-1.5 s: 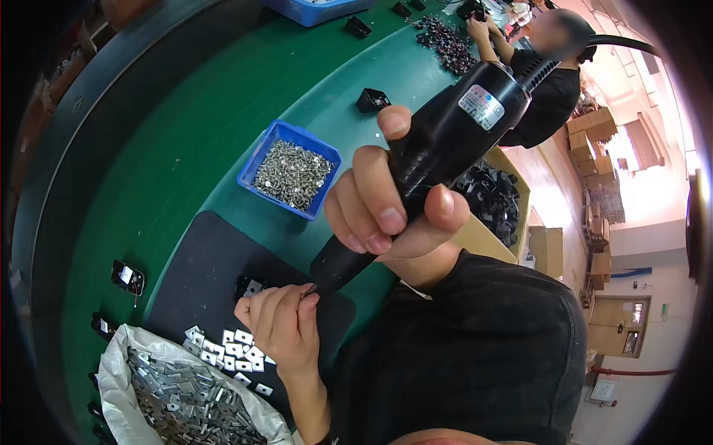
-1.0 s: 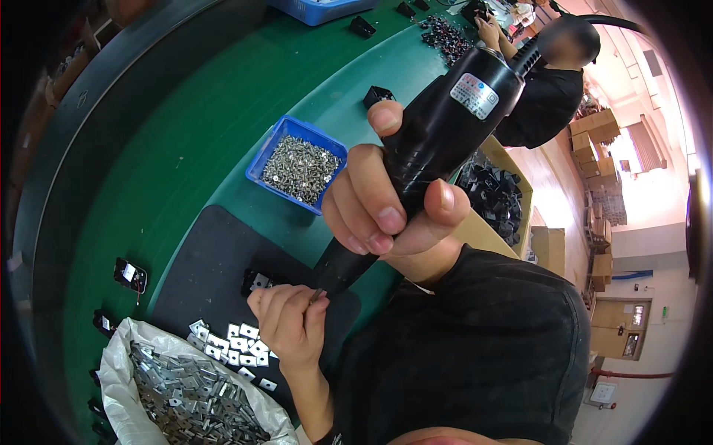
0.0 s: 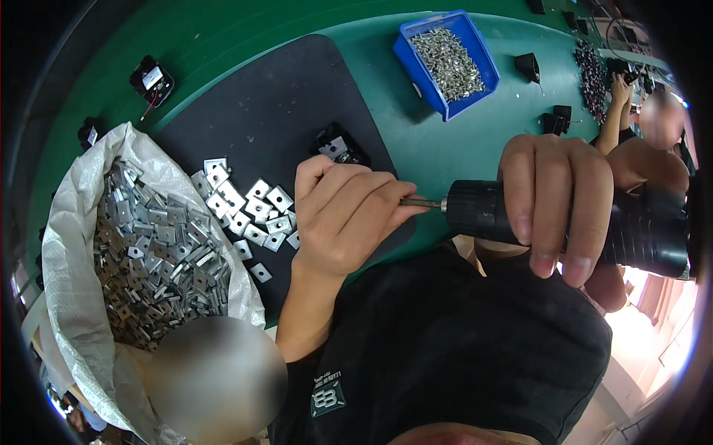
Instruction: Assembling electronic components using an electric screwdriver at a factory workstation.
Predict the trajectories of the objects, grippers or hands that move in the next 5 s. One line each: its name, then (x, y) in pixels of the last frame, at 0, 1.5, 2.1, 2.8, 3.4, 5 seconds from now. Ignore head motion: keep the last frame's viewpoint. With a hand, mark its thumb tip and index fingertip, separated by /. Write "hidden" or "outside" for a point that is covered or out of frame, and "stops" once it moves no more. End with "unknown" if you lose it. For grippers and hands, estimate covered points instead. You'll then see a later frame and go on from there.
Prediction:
black electric screwdriver: (563, 220) (505, 169) (487, 158) (482, 155) (480, 153) (471, 158)
black plastic housing with wires: (339, 150) (345, 157) (353, 159) stops
left hand: (416, 207)/(397, 186) (361, 191)/(335, 125) (367, 191)/(343, 128) stops

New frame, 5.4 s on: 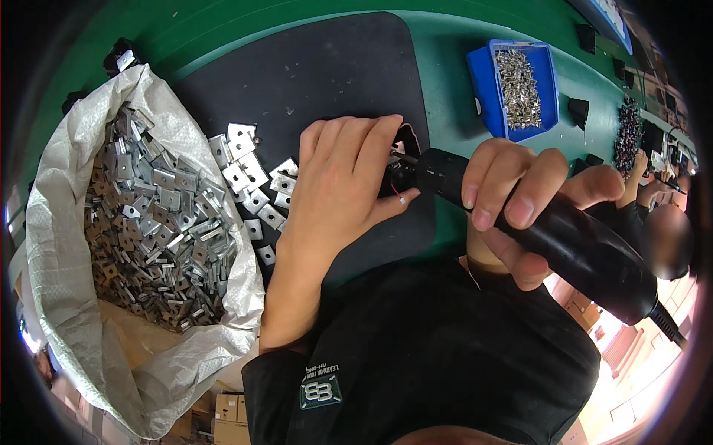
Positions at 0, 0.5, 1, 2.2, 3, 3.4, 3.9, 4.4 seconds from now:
black electric screwdriver: (541, 225) (536, 223) (538, 226) (538, 237) (533, 231) (555, 267) (553, 256) (567, 205)
black plastic housing with wires: (398, 158) (396, 159) (399, 158) (405, 161) (397, 159) (421, 177) (396, 223) (390, 225)
left hand: (401, 191)/(398, 122) (396, 193)/(401, 122) (398, 192)/(402, 121) (405, 193)/(403, 121) (399, 177)/(387, 125) (415, 197)/(411, 153) (412, 263)/(416, 192) (412, 274)/(397, 175)
right hand: (522, 303)/(626, 177) (540, 323)/(623, 176) (578, 319)/(623, 195) (530, 332)/(589, 251) (545, 333)/(590, 252) (553, 355)/(591, 316) (602, 326)/(640, 313) (619, 294)/(643, 234)

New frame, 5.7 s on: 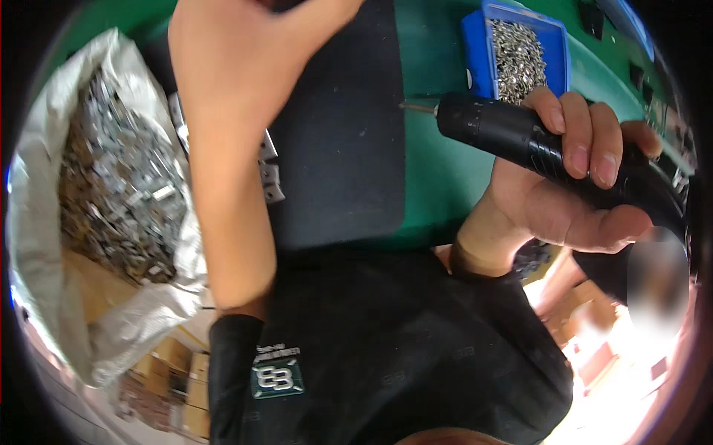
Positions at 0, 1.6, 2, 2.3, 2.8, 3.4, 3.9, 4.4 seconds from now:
black electric screwdriver: (563, 154) (548, 170) (547, 168) (546, 173) (548, 178) (543, 173) (543, 168) (541, 167)
black plastic housing with wires: hidden hidden hidden (311, 23) outside hidden hidden hidden
left hand: outside outside (314, 1)/outside (333, 15)/outside (286, 6)/outside outside outside (326, 24)/outside
right hand: (631, 274)/(655, 152) (596, 332)/(663, 111) (596, 326)/(661, 156) (587, 332)/(658, 154) (568, 335)/(661, 100) (568, 335)/(663, 135) (581, 330)/(661, 144) (587, 331)/(652, 178)

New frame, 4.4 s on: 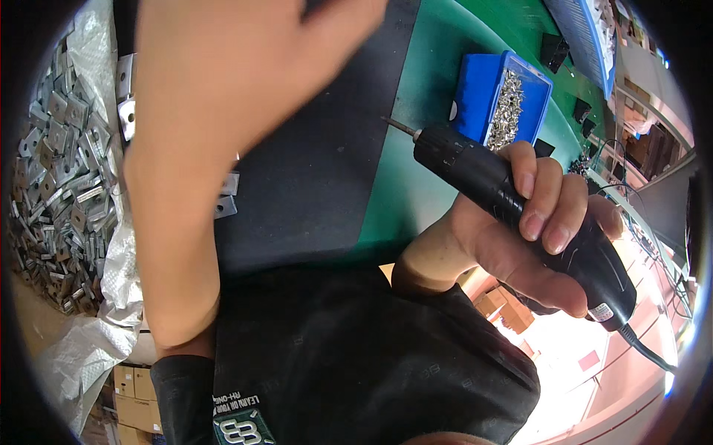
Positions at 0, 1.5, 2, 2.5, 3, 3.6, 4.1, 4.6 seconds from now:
black electric screwdriver: (531, 214) (522, 205) (527, 219) (522, 217) (529, 233) (525, 230) (530, 226) (496, 229)
left hand: (362, 16)/outside (373, 210)/(378, 161) (373, 209)/(375, 167) (374, 210)/(375, 172) (371, 211)/(375, 174) (378, 215)/(380, 179) (400, 215)/(401, 180) (361, 216)/(362, 178)
right hand: (558, 339)/(623, 240) (546, 342)/(624, 218) (541, 359)/(617, 238) (535, 345)/(595, 238) (542, 368)/(608, 276) (521, 364)/(604, 255) (528, 344)/(622, 210) (488, 380)/(596, 244)

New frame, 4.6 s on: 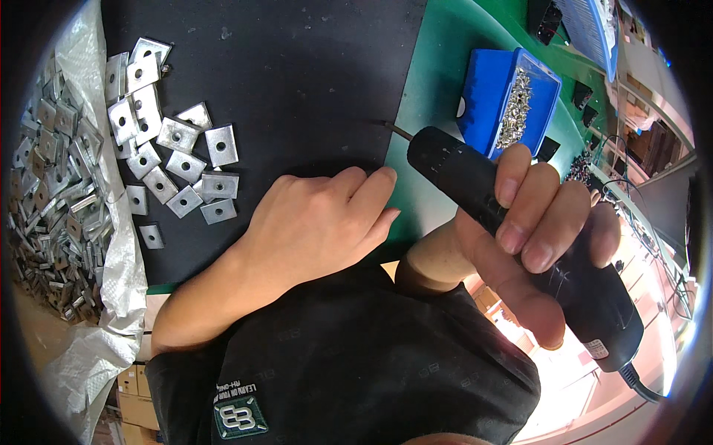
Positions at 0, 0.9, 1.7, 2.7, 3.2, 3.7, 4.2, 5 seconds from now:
black electric screwdriver: (533, 234) (546, 231) (555, 220) (558, 224) (536, 223) (534, 223) (546, 223) (550, 232)
left hand: (382, 214)/(383, 176) (392, 214)/(393, 176) (400, 217)/(400, 181) (415, 216)/(417, 181) (384, 218)/(385, 180) (388, 218)/(389, 181) (393, 218)/(393, 182) (398, 218)/(399, 182)
right hand: (520, 375)/(626, 254) (535, 367)/(634, 239) (563, 338)/(627, 233) (560, 325)/(619, 237) (545, 344)/(629, 220) (536, 347)/(608, 248) (554, 342)/(633, 223) (552, 359)/(631, 245)

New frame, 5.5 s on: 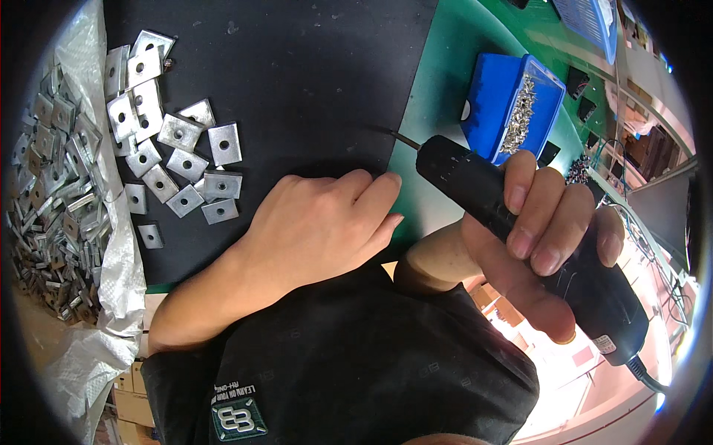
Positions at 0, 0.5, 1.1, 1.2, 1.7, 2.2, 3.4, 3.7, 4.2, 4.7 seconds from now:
black electric screwdriver: (539, 238) (539, 235) (541, 239) (544, 243) (543, 243) (537, 242) (561, 234) (561, 232) (565, 229) (562, 225)
left hand: (384, 220)/(386, 184) (387, 222)/(389, 185) (392, 222)/(395, 185) (391, 222)/(395, 185) (383, 223)/(386, 185) (386, 223)/(387, 187) (401, 222)/(402, 184) (404, 220)/(405, 183) unknown
right hand: (538, 365)/(615, 259) (536, 364)/(617, 255) (531, 368)/(621, 259) (529, 370)/(622, 265) (605, 311)/(641, 286) (526, 369)/(612, 311) (538, 351)/(635, 236) (542, 353)/(633, 244) (543, 350)/(649, 227) (545, 347)/(647, 230)

